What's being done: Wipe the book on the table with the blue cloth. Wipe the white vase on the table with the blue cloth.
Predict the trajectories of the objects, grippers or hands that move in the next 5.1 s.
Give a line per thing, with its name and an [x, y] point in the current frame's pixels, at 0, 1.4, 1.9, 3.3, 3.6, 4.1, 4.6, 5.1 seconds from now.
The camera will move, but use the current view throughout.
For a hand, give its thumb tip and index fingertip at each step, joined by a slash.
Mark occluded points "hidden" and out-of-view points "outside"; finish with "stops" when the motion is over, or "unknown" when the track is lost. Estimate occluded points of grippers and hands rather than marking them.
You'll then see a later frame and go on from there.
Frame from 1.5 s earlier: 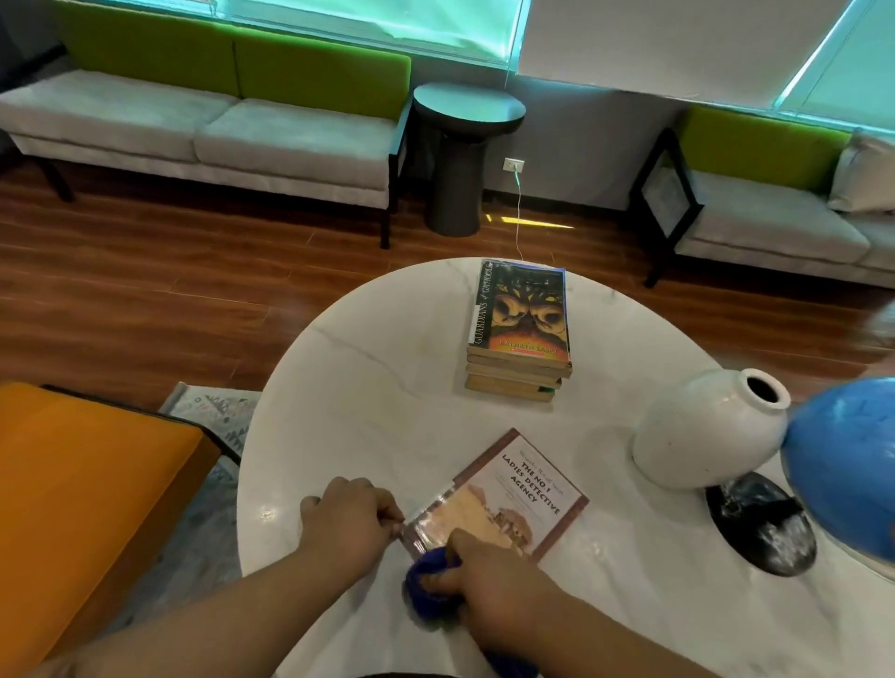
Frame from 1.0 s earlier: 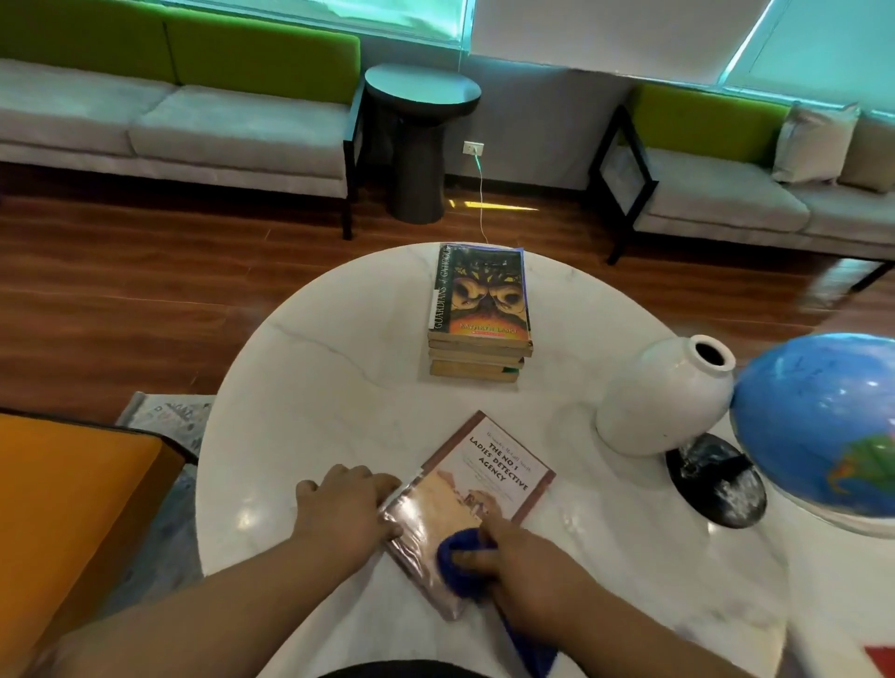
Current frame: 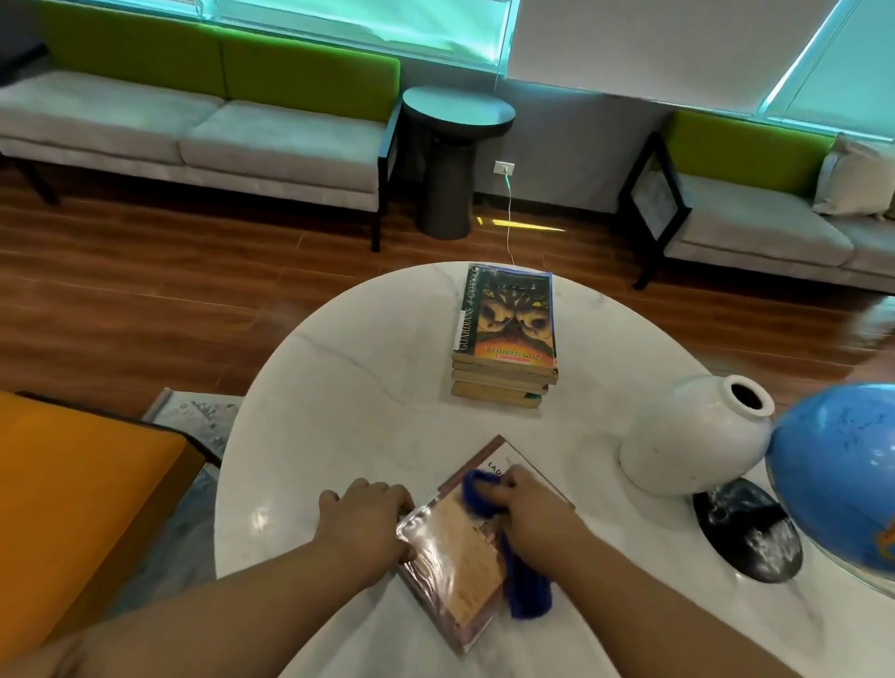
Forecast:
brown-bordered paperback book: [477, 540] [483, 542] [502, 493] [508, 301] stops
blue cloth: [517, 562] [578, 597] [581, 590] [550, 419] [551, 426] [591, 544] [630, 581] [644, 584]
white ceramic vase: [692, 435] [692, 435] [692, 435] [692, 435] [692, 435] [692, 435] [684, 441] [558, 437]
left hand: [416, 539]/[411, 497] [429, 573]/[405, 520] [438, 473]/[446, 463] [448, 350]/[466, 315] [451, 351]/[445, 309] [706, 369]/[747, 358] [695, 400]/[693, 397] [527, 401]/[526, 410]
right hand: [481, 503]/[488, 499] [552, 535]/[547, 530] [558, 551]/[563, 538] [538, 369]/[522, 341] [540, 373]/[536, 345] [586, 459]/[571, 483] [627, 493]/[609, 515] [653, 513]/[633, 521]

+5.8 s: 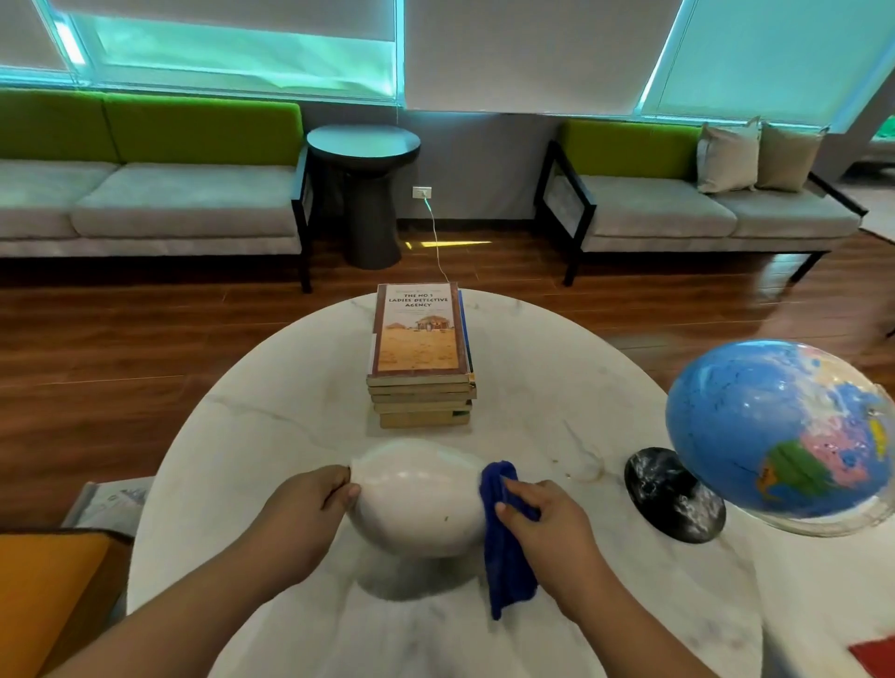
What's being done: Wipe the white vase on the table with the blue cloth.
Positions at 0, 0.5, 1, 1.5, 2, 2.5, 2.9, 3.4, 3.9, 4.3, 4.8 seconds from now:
blue cloth: [503, 542] [523, 542] [509, 518] [496, 519] [464, 502] [492, 540] [477, 547] [492, 533] [514, 554] [556, 583] [512, 562]
white ceramic vase: [420, 498] [425, 500] [429, 497] [428, 495] [430, 492] [438, 497] [437, 496] [441, 496] [440, 499] [456, 499] [444, 500]
left hand: [351, 477]/[351, 494] [350, 483]/[346, 502] [363, 475]/[361, 496] [377, 468]/[376, 489] [391, 477]/[386, 498] [417, 482]/[402, 503] [410, 479]/[392, 504] [405, 483]/[395, 505] [400, 454]/[377, 499] [394, 452]/[390, 483] [389, 459]/[372, 498]
right hand: [503, 497]/[505, 481] [518, 499]/[512, 482] [499, 491]/[493, 470] [478, 488]/[477, 482] [445, 493]/[425, 471] [432, 442]/[417, 428] [423, 452]/[409, 437] [454, 463]/[439, 448] [489, 516]/[484, 513] [548, 522]/[543, 510] [511, 496]/[505, 490]

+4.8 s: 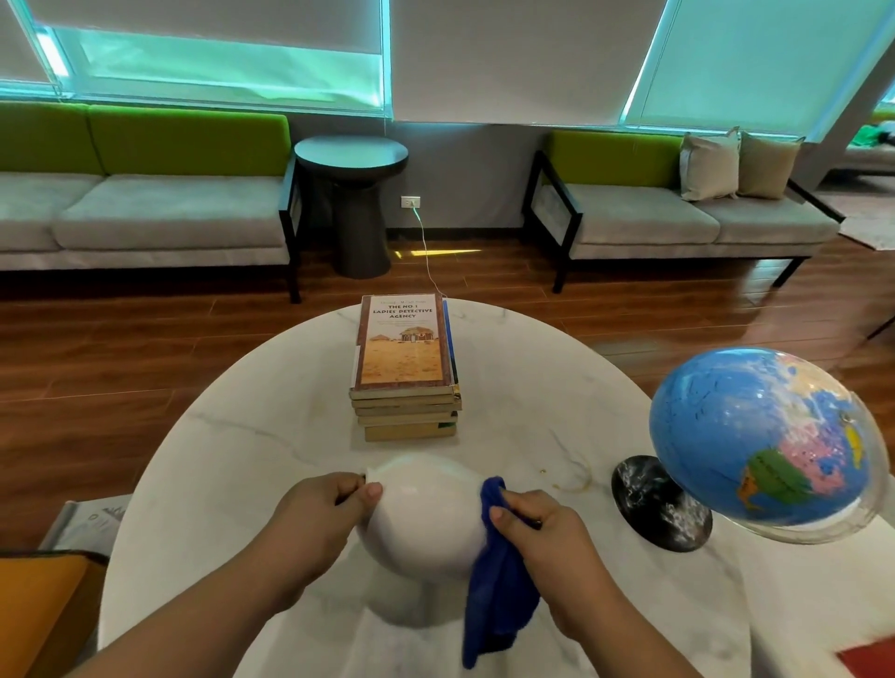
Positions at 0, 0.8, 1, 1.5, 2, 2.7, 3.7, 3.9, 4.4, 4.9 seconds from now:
blue cloth: [496, 579] [495, 566] [484, 561] [480, 552] [462, 572] [426, 504] [511, 570] [484, 561] [493, 568] [520, 575]
left hand: [370, 476]/[353, 516] [383, 477]/[358, 517] [389, 476]/[367, 521] [407, 502]/[409, 505] [406, 506]/[386, 525] [397, 511]/[400, 525] [383, 491]/[361, 526] [396, 480]/[364, 517] [392, 478]/[367, 517] [382, 488]/[359, 525]
right hand: [495, 510]/[489, 504] [488, 490]/[481, 473] [482, 488]/[472, 469] [468, 473]/[462, 454] [432, 494]/[421, 466] [408, 502]/[391, 473] [517, 504]/[511, 490] [482, 498]/[476, 480] [499, 501]/[492, 486] [528, 525]/[528, 507]

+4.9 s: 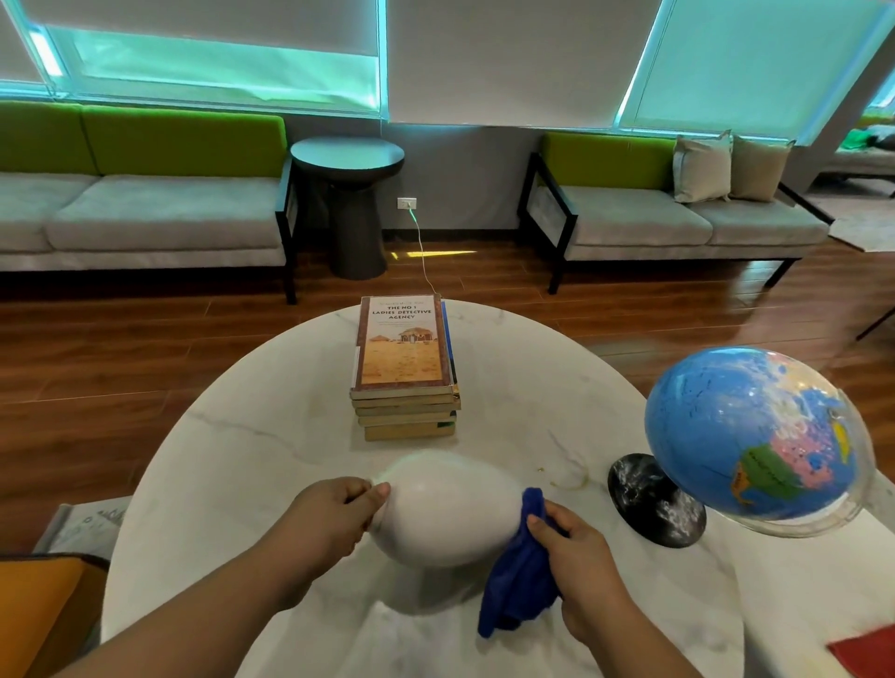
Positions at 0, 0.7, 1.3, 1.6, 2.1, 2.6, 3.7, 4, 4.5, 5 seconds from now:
blue cloth: [519, 570] [519, 565] [454, 562] [495, 556] [452, 549] [457, 565] [472, 559] [503, 551] [482, 550] [458, 546]
white ceramic vase: [445, 509] [442, 517] [428, 510] [441, 511] [434, 506] [430, 511] [416, 508] [430, 507] [423, 505] [420, 503]
left hand: [384, 485]/[362, 521] [378, 501]/[358, 531] [394, 489]/[376, 519] [394, 494]/[371, 522] [421, 489]/[410, 515] [422, 500]/[404, 527] [362, 495]/[352, 528] [366, 494]/[351, 528] [371, 491]/[355, 524] [386, 484]/[364, 516]
right hand: [527, 521]/[526, 504] [522, 500]/[513, 489] [455, 488]/[455, 463] [497, 485]/[489, 482] [445, 458]/[436, 431] [426, 466]/[419, 446] [474, 500]/[469, 481] [509, 485]/[499, 489] [490, 477]/[484, 481] [457, 466]/[457, 463]

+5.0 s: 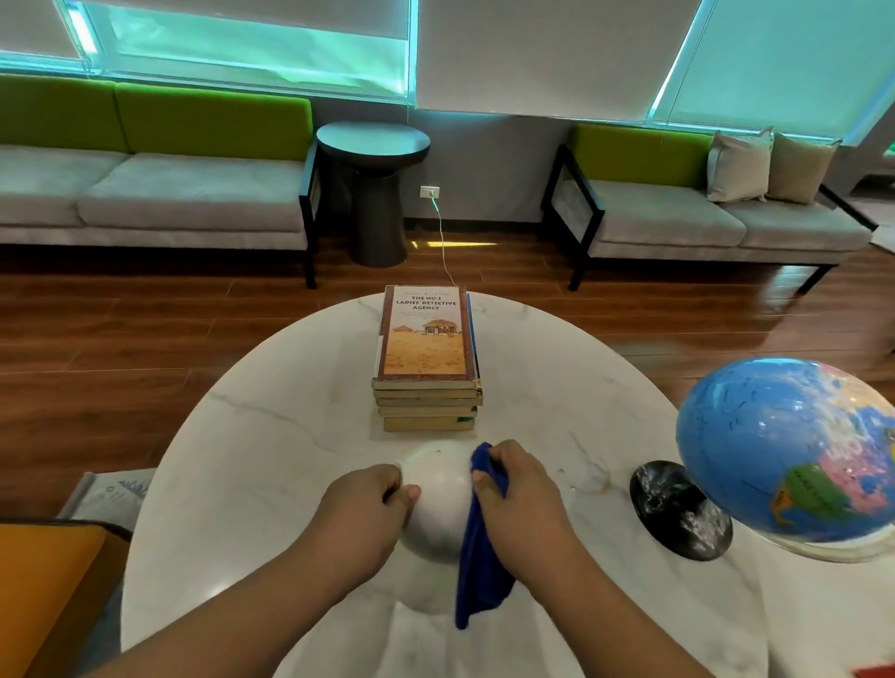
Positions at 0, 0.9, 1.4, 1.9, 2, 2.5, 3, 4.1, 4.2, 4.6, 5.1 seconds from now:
blue cloth: [480, 548] [448, 495] [472, 556] [536, 566] [547, 571] [511, 552] [484, 563] [513, 562] [507, 565] [525, 573] [540, 587]
white ceramic vase: [443, 502] [449, 495] [449, 502] [472, 504] [474, 508] [463, 505] [454, 512] [460, 516] [457, 515] [465, 518] [472, 522]
left hand: [409, 480]/[386, 512] [422, 486]/[410, 507] [441, 487]/[424, 508] [419, 498]/[406, 508] [420, 494]/[405, 516] [428, 498]/[415, 505] [447, 494]/[420, 504] [416, 518]/[407, 525] [414, 518]/[403, 525] [410, 518]/[401, 530] [410, 526]/[403, 536]
right hand: [482, 466]/[482, 463] [441, 496]/[419, 469] [445, 449]/[430, 426] [548, 501]/[538, 498] [554, 509]/[546, 505] [508, 475]/[498, 462] [449, 459]/[438, 427] [523, 484]/[512, 487] [509, 492]/[504, 484] [543, 504]/[535, 502] [558, 526]/[546, 523]

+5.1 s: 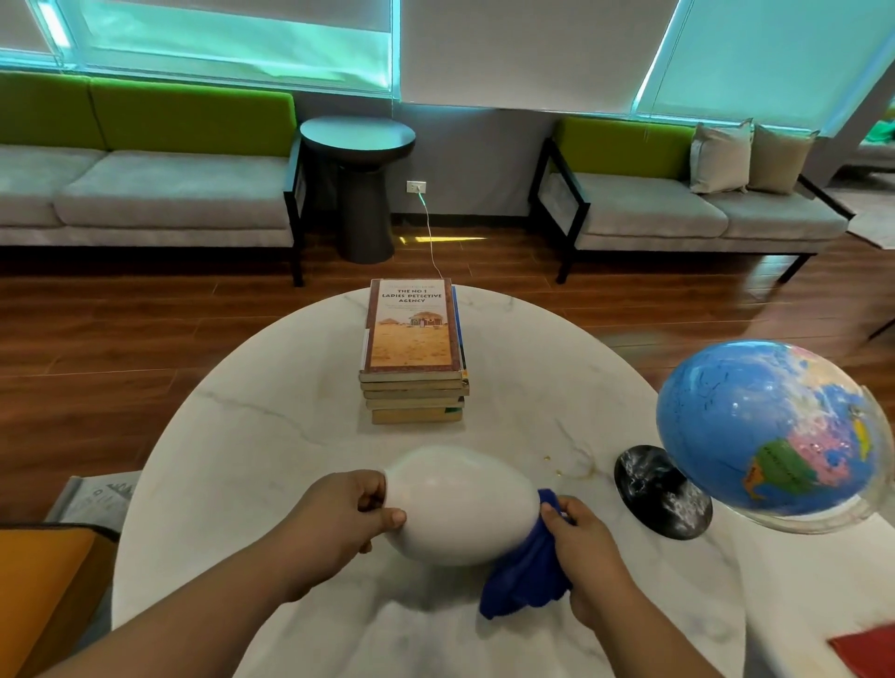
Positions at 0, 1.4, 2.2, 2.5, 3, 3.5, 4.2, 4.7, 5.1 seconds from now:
blue cloth: [527, 566] [500, 542] [462, 527] [510, 543] [512, 570] [498, 556] [511, 548] [516, 529] [509, 530]
left hand: [398, 511]/[392, 521] [405, 478]/[380, 511] [394, 465]/[408, 475] [394, 466]/[398, 490] [393, 473]/[371, 510] [406, 491]/[384, 522] [376, 502]/[364, 530] [381, 494]/[365, 519] [387, 489]/[371, 515]
right hand: [544, 508]/[533, 505] [496, 451]/[486, 438] [454, 539]/[437, 517] [508, 482]/[500, 469] [523, 510]/[518, 500] [495, 500]/[493, 482] [525, 489]/[518, 482] [517, 462]/[501, 463] [512, 458]/[498, 461]

